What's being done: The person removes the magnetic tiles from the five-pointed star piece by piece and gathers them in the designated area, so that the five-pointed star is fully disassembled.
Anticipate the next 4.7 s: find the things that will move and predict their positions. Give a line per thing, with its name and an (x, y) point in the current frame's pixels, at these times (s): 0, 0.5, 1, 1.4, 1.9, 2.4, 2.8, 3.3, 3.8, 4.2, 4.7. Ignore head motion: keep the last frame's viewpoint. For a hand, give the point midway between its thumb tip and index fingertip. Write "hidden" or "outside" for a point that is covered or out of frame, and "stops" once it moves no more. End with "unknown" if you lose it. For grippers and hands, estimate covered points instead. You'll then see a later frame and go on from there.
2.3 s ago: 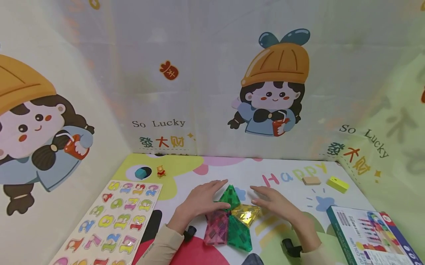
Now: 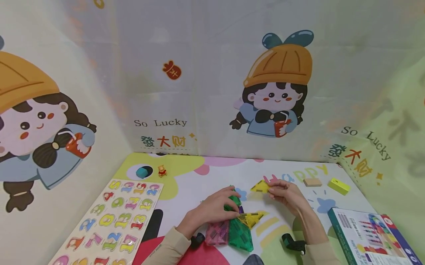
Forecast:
yellow triangular magnetic tile: (261, 188) (263, 173) stops
yellow triangular magnetic tile: (251, 219) (251, 219) (251, 219) (251, 219) (250, 219) (250, 218) (253, 208) (262, 191) (262, 186) stops
right hand: (269, 189) (271, 174) (271, 178) (259, 202) (256, 220) (256, 218) (260, 209) (270, 190) (270, 184) (273, 183) (247, 205)

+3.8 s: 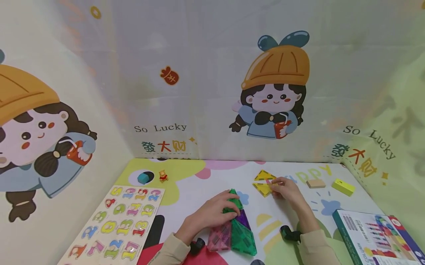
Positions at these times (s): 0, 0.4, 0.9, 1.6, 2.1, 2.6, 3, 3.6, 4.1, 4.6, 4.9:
purple triangular magnetic tile: (243, 219) (243, 219) (243, 219) (239, 218) (240, 219) (241, 219) (242, 219) (260, 212) (268, 208) stops
right hand: (272, 186) (275, 185) (249, 209) (242, 218) (244, 218) (242, 222) (242, 222) (263, 213) (276, 204) (257, 219) (247, 231)

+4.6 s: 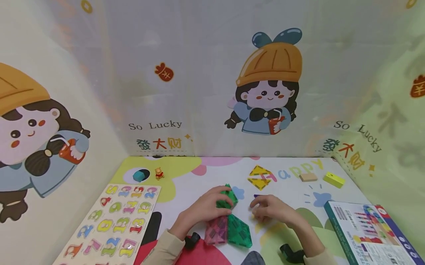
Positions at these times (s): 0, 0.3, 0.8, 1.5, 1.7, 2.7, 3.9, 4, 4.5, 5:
green right-triangle magnetic tile: (242, 227) (242, 227) (242, 224) (243, 222) (242, 221) (243, 222) (293, 195) stops
left hand: (232, 213) (232, 215) (232, 215) (231, 216) (231, 217) (232, 221) stops
right hand: (253, 213) (244, 224) (244, 222) (245, 221) (246, 222) (248, 222) (297, 188) (299, 188) (272, 203) (241, 242)

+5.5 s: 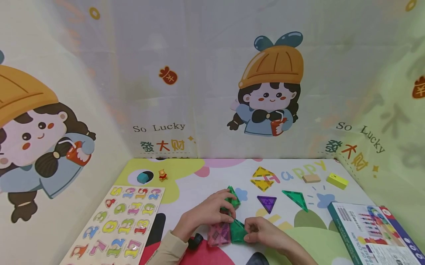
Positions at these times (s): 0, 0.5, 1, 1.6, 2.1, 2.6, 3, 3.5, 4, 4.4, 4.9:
green right-triangle magnetic tile: (238, 233) (240, 232) (267, 221) (291, 212) (292, 210) (292, 207) stops
green equilateral magnetic tile: (242, 228) (242, 228) (242, 228) (242, 228) (242, 228) (242, 228) (237, 231) (239, 232) (264, 226) (272, 226) (269, 225)
right hand: (247, 241) (250, 238) (277, 225) (300, 216) (299, 210) (249, 232) (245, 234) (248, 235) (272, 225) (280, 223) (263, 213)

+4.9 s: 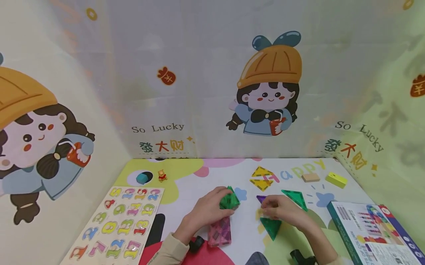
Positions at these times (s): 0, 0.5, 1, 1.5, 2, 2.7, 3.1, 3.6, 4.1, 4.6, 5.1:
green right-triangle magnetic tile: (234, 199) (233, 198) (233, 197) (235, 197) (241, 178) (233, 171) stops
green right-triangle magnetic tile: (226, 201) (226, 201) (226, 201) (226, 201) (226, 201) (226, 201) (226, 201) (225, 198) (226, 198) (235, 188) (230, 184)
right hand: (262, 213) (237, 201) (236, 201) (239, 197) (241, 175) (235, 162) (233, 188) (229, 203) (229, 204) (236, 193) (232, 190)

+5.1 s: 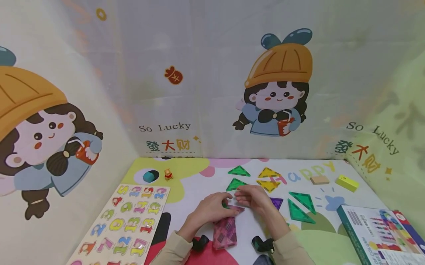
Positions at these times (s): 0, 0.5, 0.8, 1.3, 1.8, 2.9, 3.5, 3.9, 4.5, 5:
pink triangular magnetic tile: (237, 210) (235, 209) (236, 209) (235, 209) (235, 205) (242, 206) (240, 199) stops
green right-triangle magnetic tile: hidden (224, 204) (224, 204) (224, 204) (224, 204) (224, 208) (223, 209) (222, 205) (221, 203) (211, 171)
left hand: (235, 208) (234, 210) (234, 211) (233, 212) (234, 212) (224, 210) (215, 210) (215, 207) (214, 202) (205, 175)
right hand: (238, 190) (240, 207) (237, 213) (235, 212) (238, 209) (247, 204) (230, 215) (227, 214) (228, 220) (226, 221)

